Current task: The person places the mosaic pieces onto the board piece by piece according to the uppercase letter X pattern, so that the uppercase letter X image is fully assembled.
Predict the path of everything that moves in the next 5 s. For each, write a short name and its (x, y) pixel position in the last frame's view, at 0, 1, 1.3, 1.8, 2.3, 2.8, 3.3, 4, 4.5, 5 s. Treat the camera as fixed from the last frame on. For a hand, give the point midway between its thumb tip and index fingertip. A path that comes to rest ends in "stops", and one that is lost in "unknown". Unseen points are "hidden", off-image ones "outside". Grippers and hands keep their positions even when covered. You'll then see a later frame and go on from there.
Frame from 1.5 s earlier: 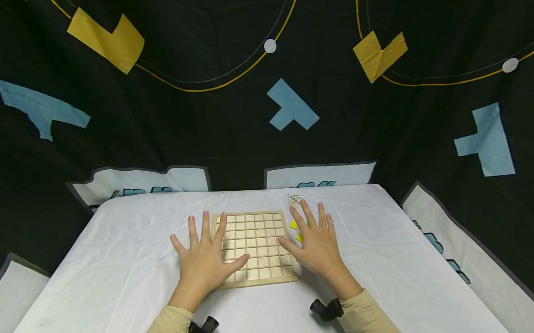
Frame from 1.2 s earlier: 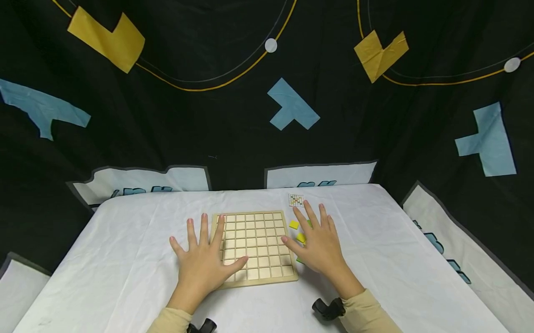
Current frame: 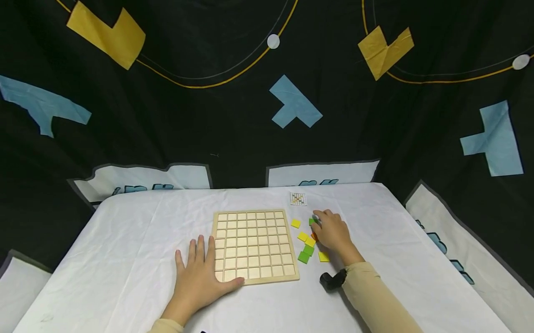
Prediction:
green square tile: (313, 221) (283, 219) (255, 222) (231, 225) stops
right hand: (306, 217) (275, 219) (248, 222) (225, 225) (223, 222) (223, 221) (225, 223) (265, 219) (310, 228) (315, 235)

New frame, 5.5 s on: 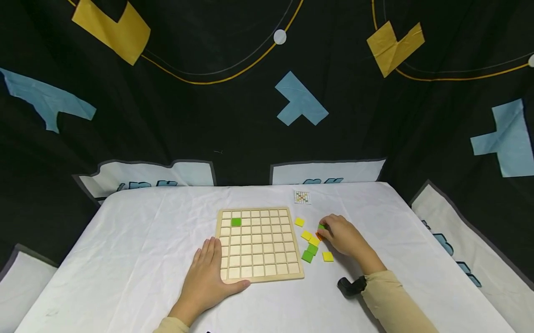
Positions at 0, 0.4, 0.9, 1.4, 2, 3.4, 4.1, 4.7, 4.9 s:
green square tile: (322, 228) (286, 225) (248, 229) stops
orange square tile: (319, 236) (319, 236) (319, 236) (319, 236) (319, 236) (321, 236) (302, 231) (259, 240) (257, 240)
right hand: (311, 228) (277, 226) (238, 231) (236, 231) (236, 230) (312, 235) (294, 232) (251, 240) (249, 239)

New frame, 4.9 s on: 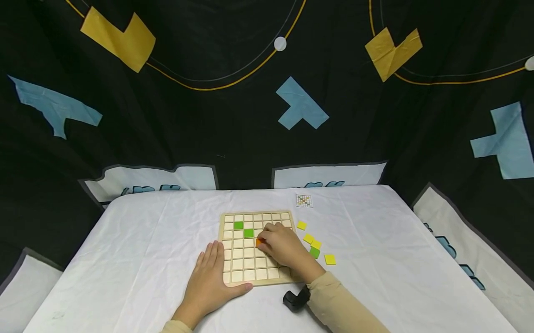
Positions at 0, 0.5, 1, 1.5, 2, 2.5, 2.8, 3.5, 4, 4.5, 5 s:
green square tile: (310, 259) (310, 259) (310, 259) (310, 259) (310, 259) (310, 261) (309, 262) (309, 263) (305, 252) (280, 249) (271, 250)
right hand: (251, 242) (250, 241) (264, 239) (297, 243) (300, 249) (302, 259) (299, 262) (298, 263) (295, 253) (271, 250) (261, 250)

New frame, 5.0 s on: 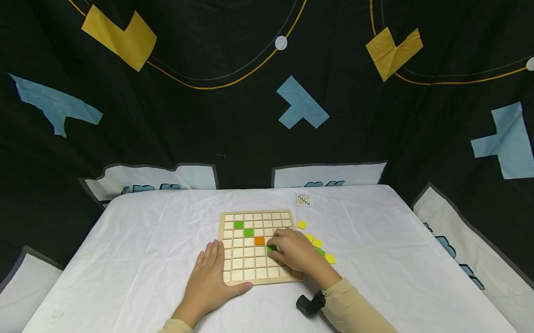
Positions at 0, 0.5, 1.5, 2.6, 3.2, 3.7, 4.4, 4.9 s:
green square tile: (321, 253) (321, 253) hidden (318, 253) (314, 253) (304, 251) (283, 260) (282, 260)
right hand: (261, 250) (260, 250) (289, 244) (309, 255) (307, 255) (297, 252) (276, 259) (275, 260)

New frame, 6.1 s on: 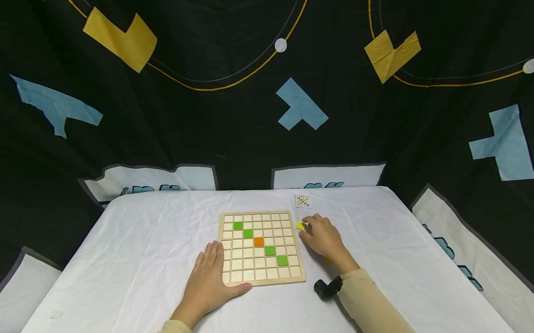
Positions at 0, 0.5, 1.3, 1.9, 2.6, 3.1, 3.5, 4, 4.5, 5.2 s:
yellow square tile: (300, 226) (300, 228) (298, 227) (281, 224) stops
right hand: (294, 226) (293, 227) (291, 228) (273, 226) (268, 225) (267, 224) (268, 224) (278, 226) (297, 234) (297, 235)

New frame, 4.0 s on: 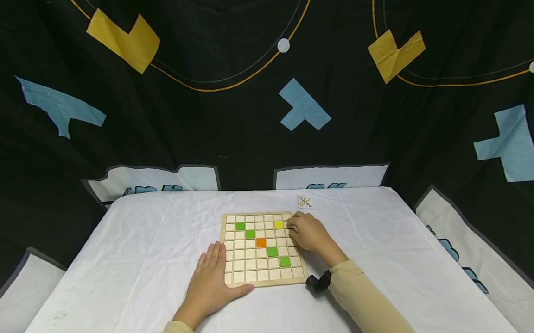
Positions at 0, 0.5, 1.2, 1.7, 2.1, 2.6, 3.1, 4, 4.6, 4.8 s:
yellow square tile: hidden (310, 238) (308, 236) (301, 230) (280, 231) (270, 232) stops
right hand: (281, 227) (300, 235) (300, 236) (294, 231) (274, 232) (263, 233) (262, 232) (272, 236) (305, 241) (310, 247)

